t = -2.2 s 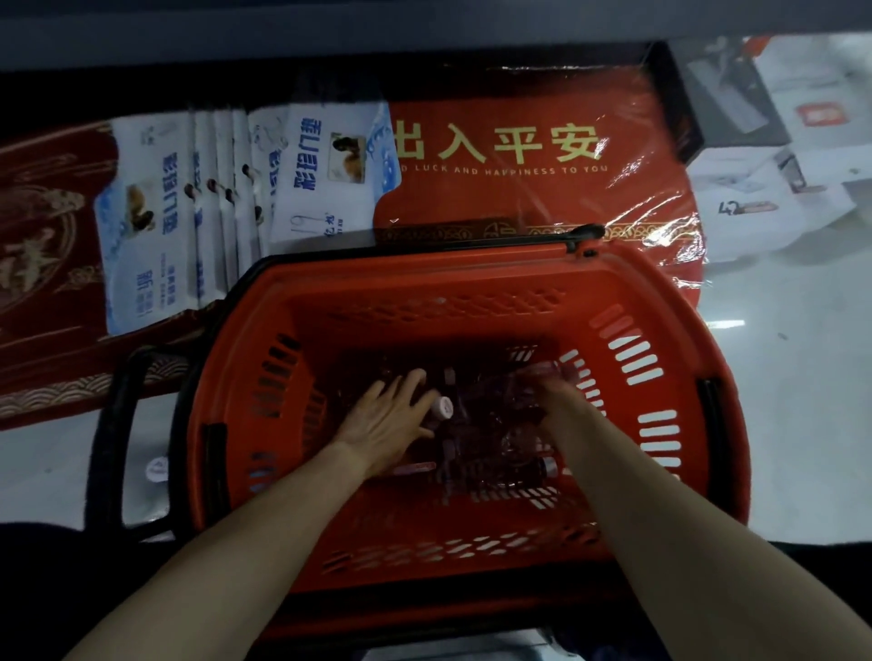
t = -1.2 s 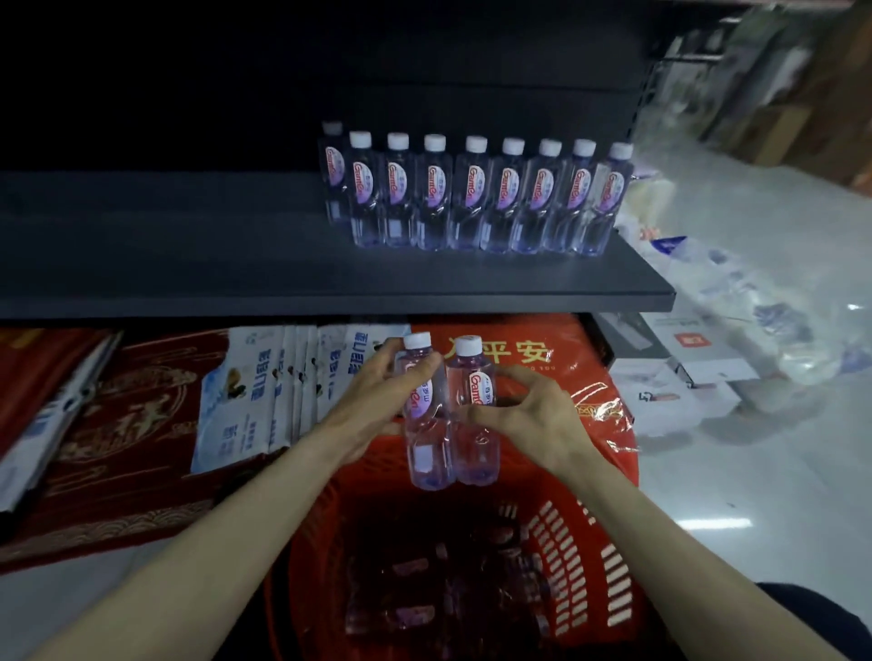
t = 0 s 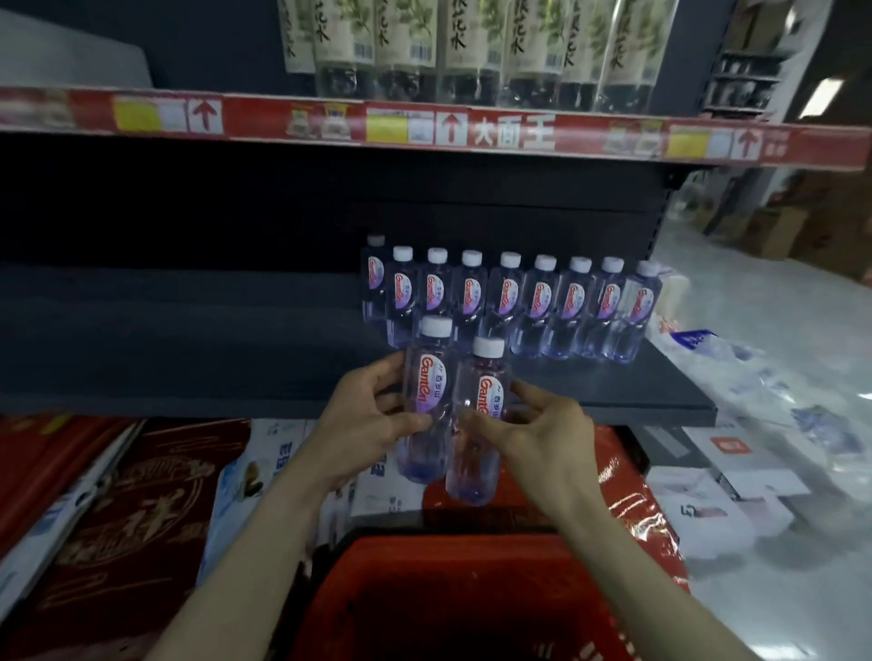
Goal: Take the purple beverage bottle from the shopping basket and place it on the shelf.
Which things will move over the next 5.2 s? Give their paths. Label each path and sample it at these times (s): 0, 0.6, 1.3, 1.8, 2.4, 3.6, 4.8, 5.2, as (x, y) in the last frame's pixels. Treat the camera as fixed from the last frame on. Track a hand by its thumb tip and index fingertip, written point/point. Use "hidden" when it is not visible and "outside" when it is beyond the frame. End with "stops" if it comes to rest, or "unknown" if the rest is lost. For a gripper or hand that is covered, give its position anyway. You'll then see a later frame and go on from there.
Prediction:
purple beverage bottle: (428, 401) (394, 343) (391, 334) (393, 323) (396, 318) stops
purple beverage bottle: (478, 421) (433, 354) (429, 332) (432, 323) (434, 319) stops
left hand: (426, 425)/(427, 356) (396, 365)/(387, 305) (409, 382)/(373, 330) (401, 369)/(379, 353) (401, 376)/(384, 334) (438, 421)/(445, 395) outside outside
right hand: (467, 410)/(485, 383) (420, 346)/(453, 323) (417, 338)/(457, 302) (419, 363)/(443, 342) (429, 366)/(452, 347) (469, 423)/(465, 408) outside unknown

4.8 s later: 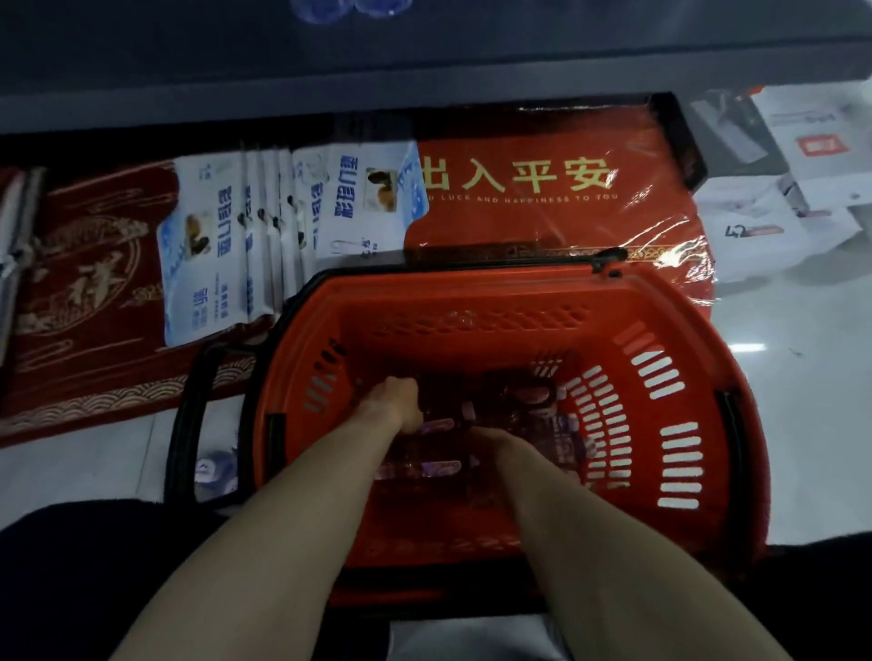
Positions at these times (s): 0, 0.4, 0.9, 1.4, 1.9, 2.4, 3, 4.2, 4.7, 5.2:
purple beverage bottle: (422, 425) (430, 428) (428, 417) (414, 370) (494, 226) (488, 180) (507, 27) outside outside outside
purple beverage bottle: (425, 469) (435, 447) (451, 413) (471, 369) (567, 237) (580, 193) (621, 15) outside outside outside
left hand: (407, 416)/(407, 402) (423, 433)/(419, 419) (417, 425)/(417, 402) (450, 383)/(443, 335) (537, 185)/(515, 174) (524, 182)/(504, 157) (545, 103)/outside outside (464, 6)/outside outside

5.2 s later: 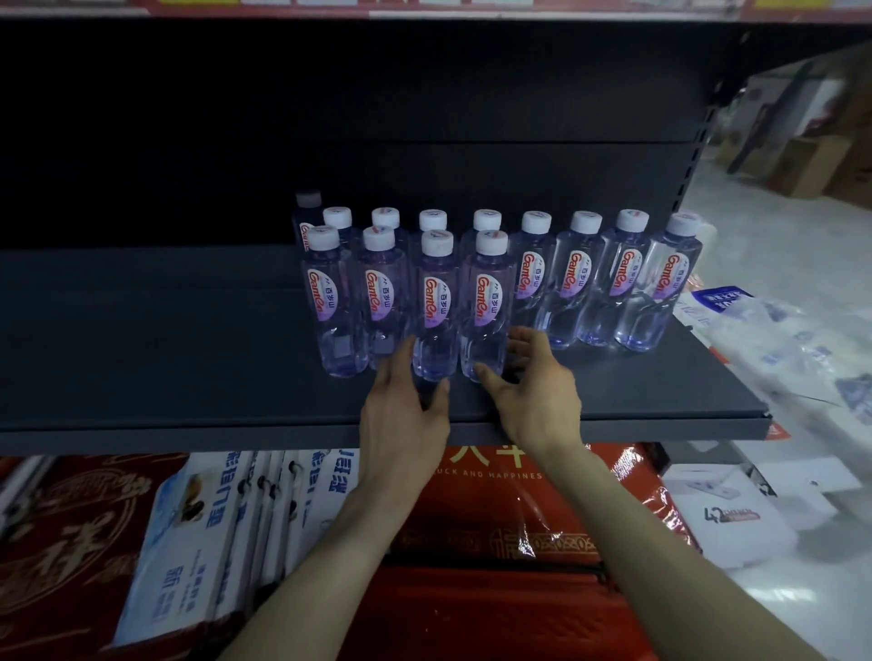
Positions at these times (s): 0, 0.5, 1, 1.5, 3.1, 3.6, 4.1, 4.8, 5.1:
purple beverage bottle: hidden hidden hidden hidden hidden hidden outside outside (555, 629)
purple beverage bottle: hidden hidden hidden hidden hidden outside outside outside (669, 652)
left hand: (444, 378)/(410, 330) (447, 389)/(410, 332) (446, 398)/(422, 341) (497, 523)/(515, 494) unknown
right hand: (477, 362)/(511, 333) (477, 355)/(509, 335) (476, 364)/(505, 342) (530, 550)/(528, 525) unknown

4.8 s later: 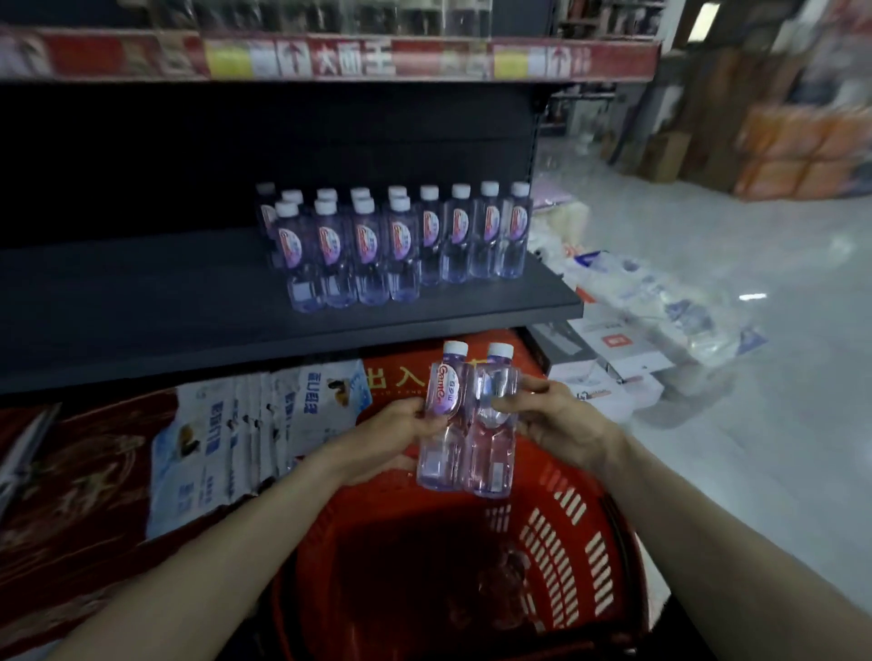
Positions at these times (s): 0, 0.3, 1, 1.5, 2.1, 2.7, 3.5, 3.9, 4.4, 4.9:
purple beverage bottle: (444, 416) (450, 388) (433, 392) (432, 352) (436, 293) (422, 289) (404, 276) (400, 270) (399, 267) (420, 274)
purple beverage bottle: (492, 420) (499, 379) (483, 383) (483, 349) (477, 291) (463, 285) (442, 274) (439, 265) (437, 263) (455, 273)
left hand: (447, 419)/(459, 412) (453, 381)/(450, 369) (459, 351)/(453, 338) (460, 322)/(451, 307) (464, 270)/(454, 258) (453, 305)/(441, 292) (446, 289)/(422, 289) (444, 286)/(425, 295) (443, 282)/(428, 290) (441, 290)/(432, 277)
right hand: (494, 412)/(483, 387) (468, 356)/(473, 343) (491, 334)/(479, 326) (481, 304)/(483, 287) (469, 259)/(498, 230) (475, 288)/(478, 275) (465, 290)/(486, 272) (461, 285)/(481, 270) (469, 286)/(480, 270) (476, 294)/(483, 287)

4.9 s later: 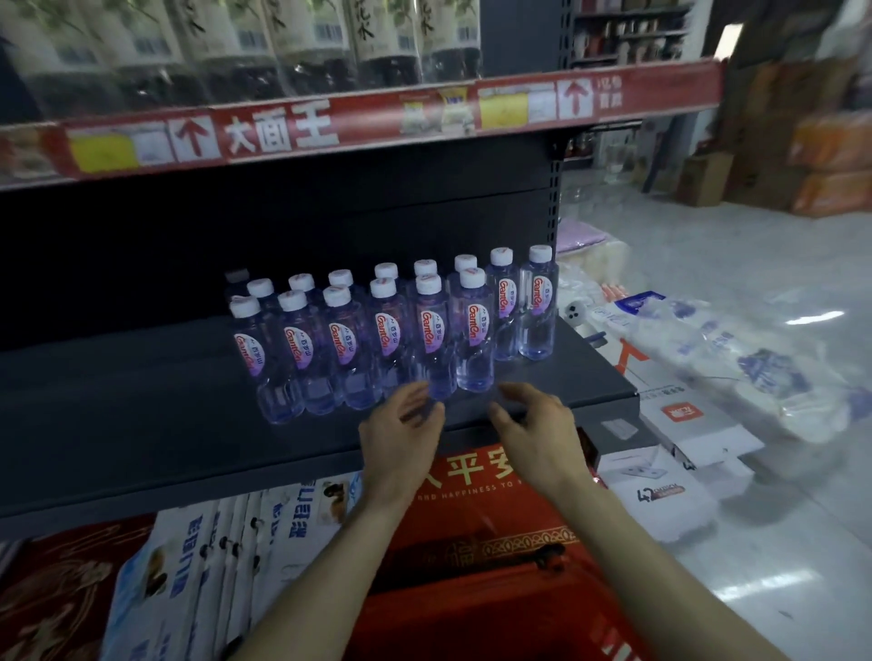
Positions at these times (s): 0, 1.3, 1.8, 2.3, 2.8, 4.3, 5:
purple beverage bottle: hidden hidden outside outside outside (448, 491) (525, 348)
purple beverage bottle: hidden hidden hidden outside outside (509, 476) (578, 340)
left hand: (441, 400)/(430, 380) outside outside outside outside (470, 498)/(476, 480) (550, 362)/(517, 327)
right hand: (488, 405)/(499, 386) outside outside outside outside (487, 461)/(496, 423) (557, 343)/(580, 308)

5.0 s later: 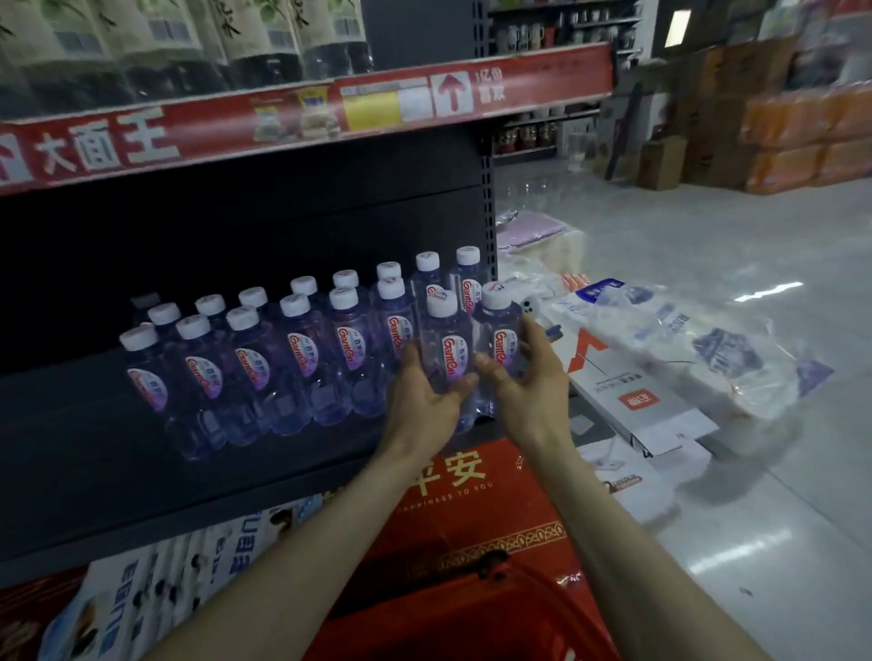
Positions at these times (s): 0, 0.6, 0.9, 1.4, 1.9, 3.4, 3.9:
purple beverage bottle: (450, 360) (453, 359) (450, 348) (442, 342) (446, 336) (435, 335) (435, 335)
purple beverage bottle: (499, 349) (494, 341) (488, 332) (488, 332) (487, 325) (476, 328) (476, 328)
left hand: (476, 373)/(442, 337) (474, 374)/(435, 367) (469, 363)/(433, 374) (465, 395)/(432, 383) (460, 391)/(432, 377) (253, 570)/(265, 551) outside
right hand: (480, 352)/(503, 313) (496, 397)/(508, 343) (486, 382)/(509, 332) (485, 376)/(510, 350) (490, 367)/(511, 339) (351, 504)/(341, 494) outside

